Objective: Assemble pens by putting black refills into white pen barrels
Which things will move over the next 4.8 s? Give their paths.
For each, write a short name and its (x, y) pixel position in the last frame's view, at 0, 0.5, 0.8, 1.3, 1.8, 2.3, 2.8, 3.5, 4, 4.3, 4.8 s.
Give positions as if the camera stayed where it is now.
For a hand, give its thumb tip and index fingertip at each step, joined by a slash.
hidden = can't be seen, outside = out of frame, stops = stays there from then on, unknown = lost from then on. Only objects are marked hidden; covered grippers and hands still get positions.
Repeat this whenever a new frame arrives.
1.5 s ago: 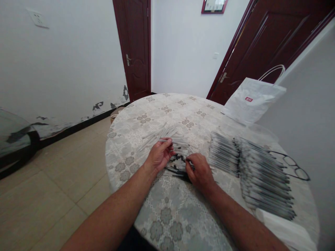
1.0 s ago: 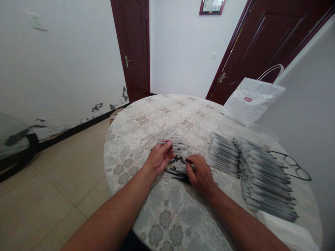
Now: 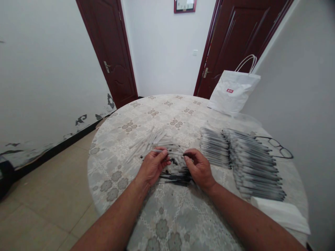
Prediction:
white pen barrel: (160, 151) (160, 152) (159, 151) (163, 152) (164, 152) (163, 153) (162, 154) (165, 153) (170, 151) (178, 153) (183, 153)
right hand: (186, 158)/(185, 155) (186, 158)/(184, 156) (185, 159)/(183, 157) (190, 159)/(188, 157) (191, 159)/(188, 161) (190, 160)/(188, 162) (189, 161)/(189, 169) (189, 160)/(188, 166) (196, 154)/(195, 165) (198, 151)/(195, 164) (196, 151)/(193, 157)

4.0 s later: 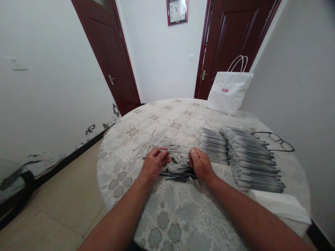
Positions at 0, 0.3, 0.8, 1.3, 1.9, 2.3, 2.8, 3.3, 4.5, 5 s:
white pen barrel: (167, 150) (175, 151) (180, 151) (194, 138) (193, 142) (184, 146) (182, 147) (175, 149) stops
left hand: (167, 151)/(167, 150) (167, 152)/(167, 150) (170, 153)/(169, 151) (197, 185)/(202, 183) (178, 153)/(178, 150) (170, 148)/(170, 145) (170, 148)/(170, 147) (163, 143)/(164, 142) (167, 146)/(167, 145) (165, 145)/(166, 143)
right hand: (191, 151)/(191, 161) (192, 148)/(192, 161) (191, 148)/(190, 154) (206, 139)/(202, 139) (207, 142)/(204, 141) (199, 145)/(196, 145) (197, 147)/(194, 146) (185, 156)/(180, 153) (186, 153)/(189, 157) (186, 153)/(186, 157)

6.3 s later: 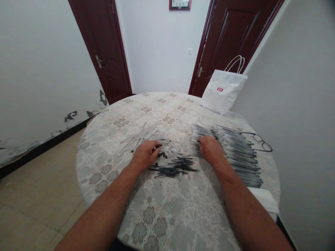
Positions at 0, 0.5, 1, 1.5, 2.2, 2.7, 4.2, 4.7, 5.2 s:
white pen barrel: hidden hidden hidden (166, 144) (158, 142) (155, 142) (161, 144) (158, 141) (159, 143)
black pen refill: hidden hidden hidden hidden hidden (179, 158) (174, 148) (171, 143) hidden
left hand: (160, 150)/(162, 146) (163, 151)/(164, 149) (163, 152)/(166, 149) (165, 146)/(165, 142) (159, 139)/(158, 141) (156, 137)/(154, 139) (163, 144)/(164, 144) (158, 141)/(158, 142) (162, 144)/(164, 144)
right hand: (200, 144)/(199, 144) (180, 152)/(176, 148) (179, 150)/(178, 149) (176, 151)/(172, 148) (187, 155)/(182, 154) (184, 160)/(182, 160) (177, 150)/(176, 149) (184, 148)/(184, 138) (185, 147)/(180, 137)

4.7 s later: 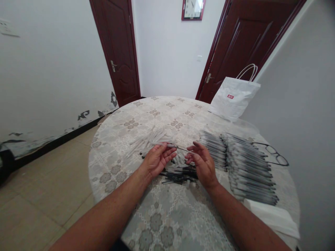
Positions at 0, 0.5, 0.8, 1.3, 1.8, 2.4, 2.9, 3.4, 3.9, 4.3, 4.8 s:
white pen barrel: (167, 145) (169, 148) (159, 141) (156, 141) (154, 140) (157, 142) (164, 145) (167, 147) (167, 147) (166, 147) (168, 151)
small black pen tip: hidden hidden hidden hidden (177, 144) (183, 148) (183, 153) (182, 153) (182, 152) (182, 153) (182, 156)
left hand: (168, 145)/(168, 146) (172, 148)/(174, 149) (158, 139)/(162, 141) (161, 140)/(162, 142) (159, 139)/(160, 142) (164, 141)/(164, 143) (171, 147)/(172, 146) (173, 149)/(174, 148) (175, 150)/(175, 149) (174, 151)/(176, 150) (176, 153)/(177, 151)
right hand: (195, 154)/(194, 144) (195, 153)/(190, 143) (198, 151)/(194, 148) (189, 155)/(185, 152) (180, 146)/(177, 145) (183, 149)/(184, 147) (184, 156)/(184, 151) (184, 155)/(183, 153) (184, 155)/(183, 153) (182, 156)/(182, 154) (183, 157)/(183, 157)

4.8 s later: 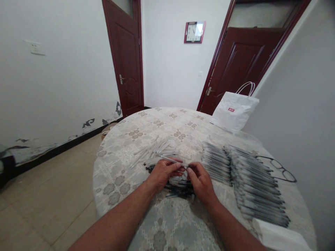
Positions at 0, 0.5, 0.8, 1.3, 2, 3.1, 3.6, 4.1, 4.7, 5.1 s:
white pen barrel: (173, 162) (174, 161) (175, 161) (176, 162) (176, 161) (195, 153) (193, 155) (192, 155) (186, 159) (185, 160)
left hand: (181, 164)/(182, 163) (181, 164)/(182, 163) (182, 165)/(182, 163) (182, 166)/(183, 164) (179, 161)/(180, 160) (178, 174)/(180, 174) (177, 173)/(180, 171) (177, 174)/(180, 172) (172, 158)/(175, 154) (170, 157)/(173, 154)
right hand: (188, 169)/(187, 169) (190, 168)/(189, 171) (193, 167)/(190, 170) (192, 168)/(189, 172) (192, 168)/(191, 178) (205, 161)/(203, 157) (204, 162)/(201, 158) (202, 163)/(200, 159) (199, 166)/(197, 163) (198, 167)/(196, 164)

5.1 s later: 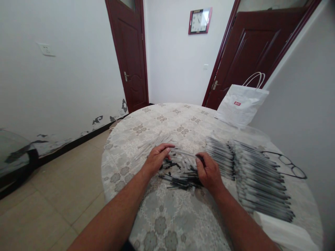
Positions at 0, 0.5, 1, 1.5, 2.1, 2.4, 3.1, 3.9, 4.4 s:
white pen barrel: (185, 153) (184, 153) (177, 154) (177, 155) (185, 161) (214, 142) (212, 142) hidden hidden
left hand: (171, 150)/(174, 147) (171, 151)/(175, 149) (168, 145)/(169, 145) (169, 146)/(171, 146) (180, 156)/(182, 155) (176, 155)/(179, 156) (174, 154)/(176, 153) (178, 157)/(180, 156) (176, 149)/(176, 151)
right hand: (198, 160)/(196, 157) (197, 161)/(195, 158) (187, 166)/(184, 159) (186, 163)/(182, 162) (193, 165)/(190, 164) (218, 147)/(217, 146) (216, 146)/(214, 146) (204, 158)/(203, 158) (197, 167)/(194, 165)

